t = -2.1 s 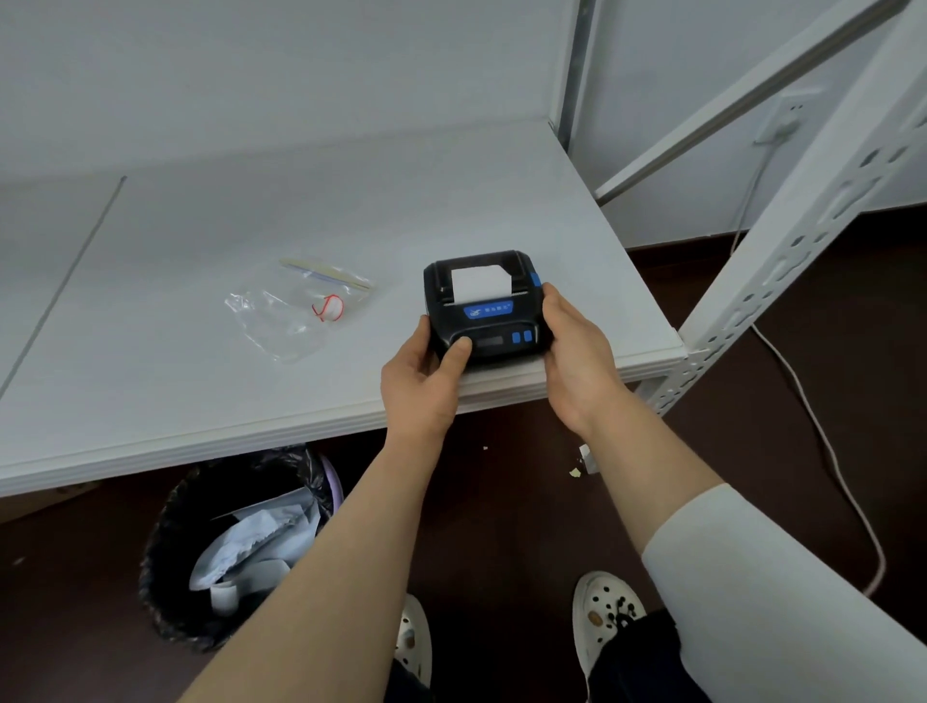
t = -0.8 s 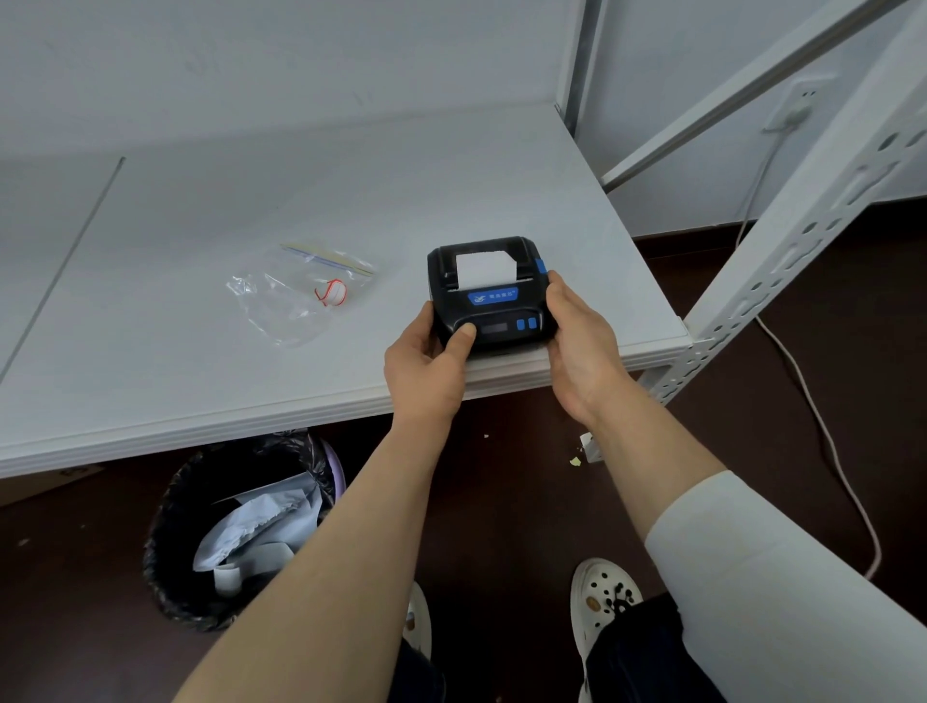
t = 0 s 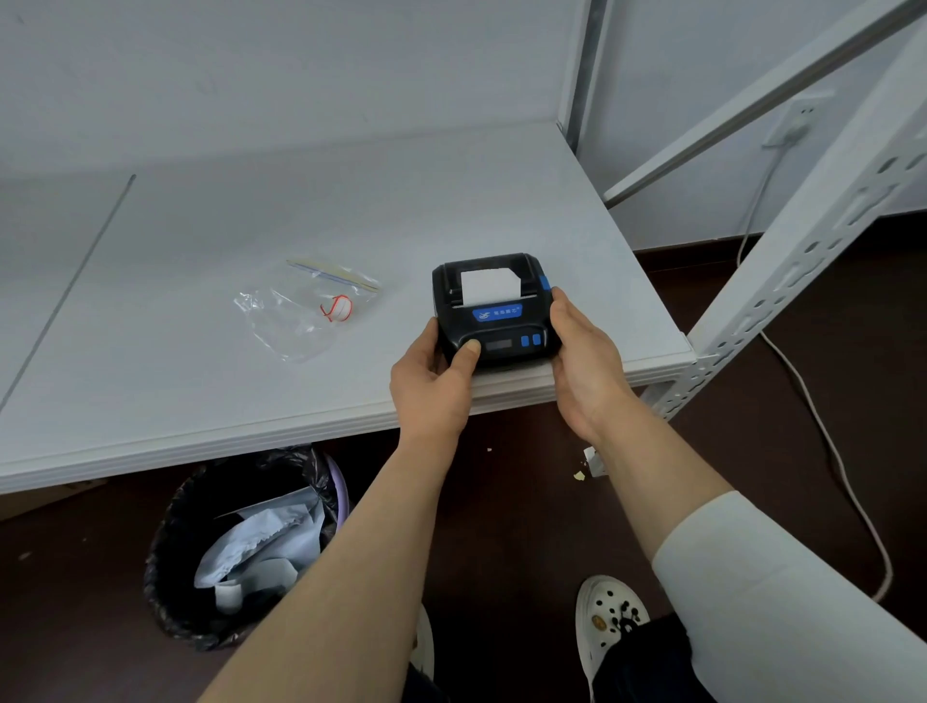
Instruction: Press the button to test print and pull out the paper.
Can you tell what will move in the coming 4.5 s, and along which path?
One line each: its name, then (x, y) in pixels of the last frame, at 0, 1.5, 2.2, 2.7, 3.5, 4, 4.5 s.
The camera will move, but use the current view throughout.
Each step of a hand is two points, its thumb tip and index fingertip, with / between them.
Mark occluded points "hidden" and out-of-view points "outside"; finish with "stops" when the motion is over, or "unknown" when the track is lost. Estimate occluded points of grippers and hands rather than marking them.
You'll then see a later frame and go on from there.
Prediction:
left hand: (471, 346)/(462, 314) (473, 344)/(470, 314) (500, 377)/(458, 323) stops
right hand: (548, 300)/(536, 291) (548, 300)/(537, 289) (553, 298)/(523, 303) stops

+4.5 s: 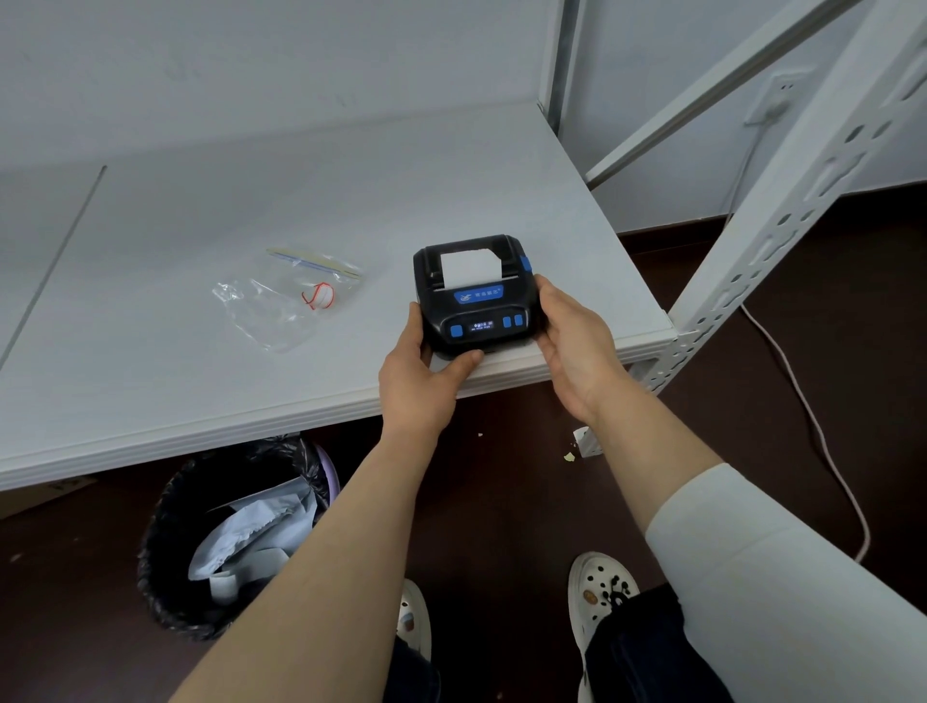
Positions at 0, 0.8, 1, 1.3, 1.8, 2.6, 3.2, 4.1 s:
right hand: (533, 282)/(504, 282) (535, 282)/(505, 277) (534, 282)/(505, 279) (536, 282)/(507, 276) (535, 283)/(506, 277) (511, 320)/(503, 276) (526, 342)/(509, 276) (527, 349)/(514, 279)

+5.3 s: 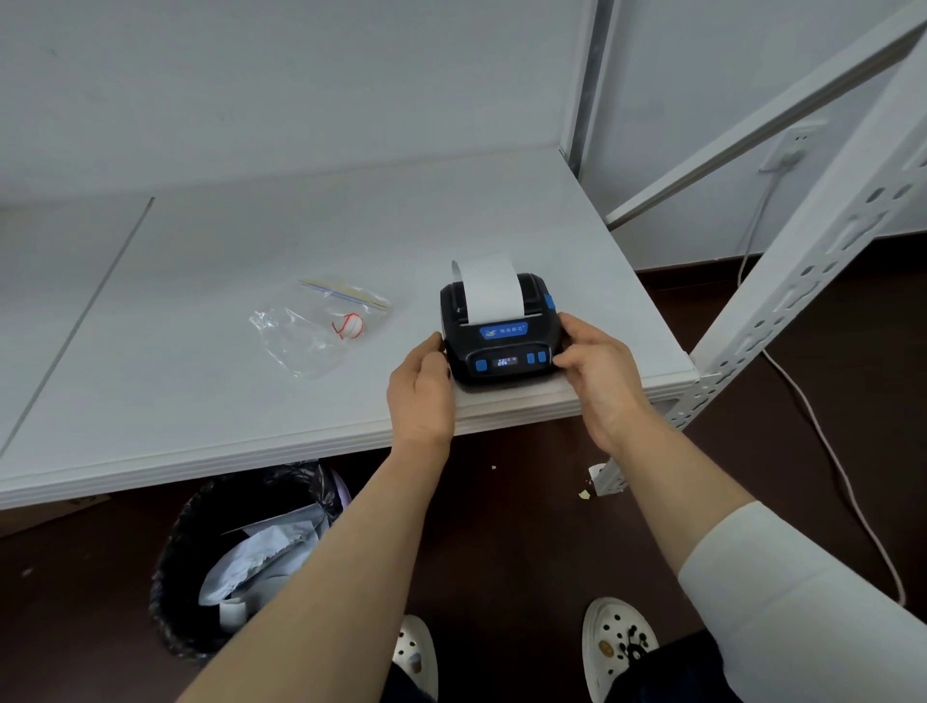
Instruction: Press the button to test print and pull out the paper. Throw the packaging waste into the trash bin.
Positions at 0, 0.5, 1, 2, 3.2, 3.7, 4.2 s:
white printer paper strip: (490, 286) (486, 268) (487, 263) (485, 211) (483, 272) stops
clear plastic zip bag with red tie: (317, 325) (317, 325) (317, 325) (317, 325) (316, 324) (226, 428) (207, 542)
left hand: (442, 361)/(480, 336) (434, 260)/(459, 265) (429, 249)/(433, 252) (463, 155)/(430, 115) (277, 304)/(244, 279) (179, 419)/(179, 412) (184, 560)/(183, 555)
right hand: (554, 370)/(531, 320) (531, 245)/(522, 256) (533, 241)/(531, 255) (493, 138)/(494, 92) (342, 316)/(350, 280) (254, 401)/(238, 394) (236, 535)/(223, 528)

